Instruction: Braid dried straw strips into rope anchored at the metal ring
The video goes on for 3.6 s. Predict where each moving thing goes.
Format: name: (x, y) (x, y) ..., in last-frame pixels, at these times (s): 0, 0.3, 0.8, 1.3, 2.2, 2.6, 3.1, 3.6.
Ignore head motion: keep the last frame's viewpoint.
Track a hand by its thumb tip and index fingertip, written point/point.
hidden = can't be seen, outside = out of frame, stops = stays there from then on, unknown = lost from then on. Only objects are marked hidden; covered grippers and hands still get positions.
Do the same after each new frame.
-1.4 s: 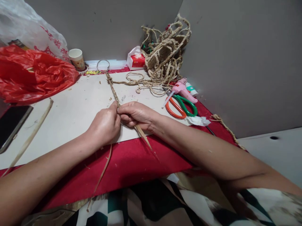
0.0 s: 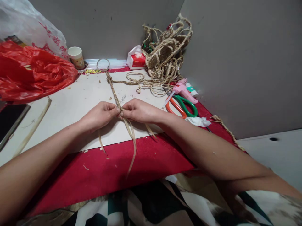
left hand: (122, 111)/(119, 119) (121, 112)/(119, 117) (121, 109)/(117, 116) (119, 112)/(119, 118) (124, 111)/(120, 117) (122, 113)/(121, 119) (119, 119)/(117, 119) (114, 105)/(117, 102)
right hand: (121, 116)/(126, 120) (120, 115)/(127, 120) (121, 113)/(126, 118) (123, 117)/(125, 127) (118, 104)/(123, 113) (117, 110)/(128, 116) (118, 111)/(126, 115) (120, 109)/(120, 112)

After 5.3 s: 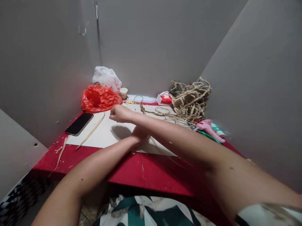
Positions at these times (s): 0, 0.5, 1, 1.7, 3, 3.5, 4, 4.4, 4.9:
braided straw rope with loose strands: hidden hidden (146, 123) (151, 123) (149, 124) (150, 122) (151, 122) stops
long dried straw strip: (92, 132) (100, 131) (166, 162) (151, 172) (184, 133) outside (165, 156) (172, 154) (175, 156)
right hand: (112, 118)/(113, 121) (98, 114)/(98, 115) (142, 112)/(147, 113) (152, 134)/(155, 138) (202, 107)/(207, 113) (291, 79)/(287, 96) (156, 125)/(159, 136) (147, 135)/(152, 150) (149, 142)/(155, 152)

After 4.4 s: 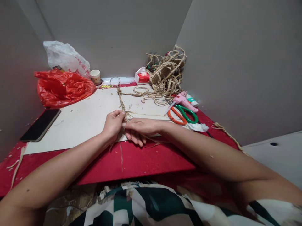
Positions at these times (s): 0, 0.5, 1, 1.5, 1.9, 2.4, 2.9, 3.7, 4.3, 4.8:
long dried straw strip: (149, 138) (153, 139) (153, 140) (150, 148) (116, 150) (116, 156) (117, 156) (118, 157) (118, 157) hidden
right hand: (120, 124)/(128, 139) (124, 131)/(131, 140) (126, 124)/(128, 127) (128, 114)/(130, 117) (124, 115)/(126, 111) (125, 112)/(129, 115) (124, 117)/(131, 121) (128, 122)/(131, 124) (128, 123)/(130, 125) (149, 96)/(153, 97)

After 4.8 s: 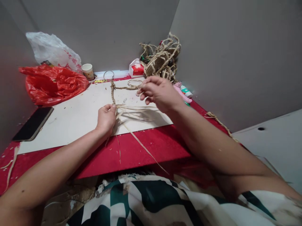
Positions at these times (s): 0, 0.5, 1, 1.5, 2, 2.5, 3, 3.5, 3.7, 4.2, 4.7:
braided straw rope with loose strands: (114, 103) (114, 103) (114, 102) (116, 101) (118, 100) (120, 98) stops
long dried straw strip: hidden hidden hidden (136, 94) (161, 127) (142, 131) (158, 122) (160, 115) (160, 115) (159, 117) (162, 118)
left hand: (116, 105)/(117, 110) (116, 106)/(116, 111) (118, 106)/(117, 110) (119, 106)/(118, 109) (121, 105)/(118, 109) (123, 105)/(122, 107) (123, 105)/(123, 108) (124, 105)/(124, 108) (123, 105)/(122, 108) stops

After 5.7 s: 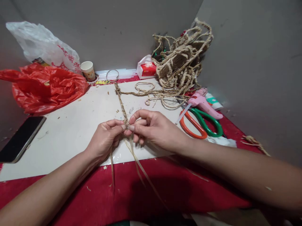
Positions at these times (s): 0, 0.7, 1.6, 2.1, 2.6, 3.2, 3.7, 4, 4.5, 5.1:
braided straw rope with loose strands: (126, 117) (123, 120) (124, 119) (125, 123) (123, 124) (119, 123) (118, 122) (121, 121) (122, 121) (121, 125)
long dried straw strip: (182, 152) (186, 183) hidden hidden hidden hidden hidden hidden hidden hidden
left hand: (129, 126)/(126, 127) (128, 126)/(126, 133) (127, 126)/(127, 131) (129, 128)/(129, 132) (128, 132)/(126, 136) (125, 131)/(121, 131) (123, 132)/(122, 133) (126, 134)/(124, 134) (126, 138)/(128, 136) (121, 147)/(122, 137)
right hand: (127, 126)/(130, 124) (127, 132)/(130, 134) (132, 130)/(135, 137) (128, 134)/(128, 139) unknown

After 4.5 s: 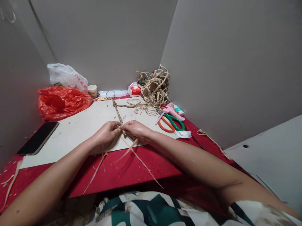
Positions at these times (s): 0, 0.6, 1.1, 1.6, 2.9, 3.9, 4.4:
left hand: (123, 130)/(124, 131) (119, 138)/(120, 133) (118, 121)/(119, 124) (124, 126)/(122, 132) (125, 128)/(121, 131) (123, 134)/(120, 138) (122, 124)/(121, 129)
right hand: (122, 128)/(124, 133) (121, 130)/(128, 130) (121, 129)/(124, 131) (122, 129)/(125, 133) (126, 143)/(132, 149) (123, 128)/(126, 132) (123, 129)/(126, 130)

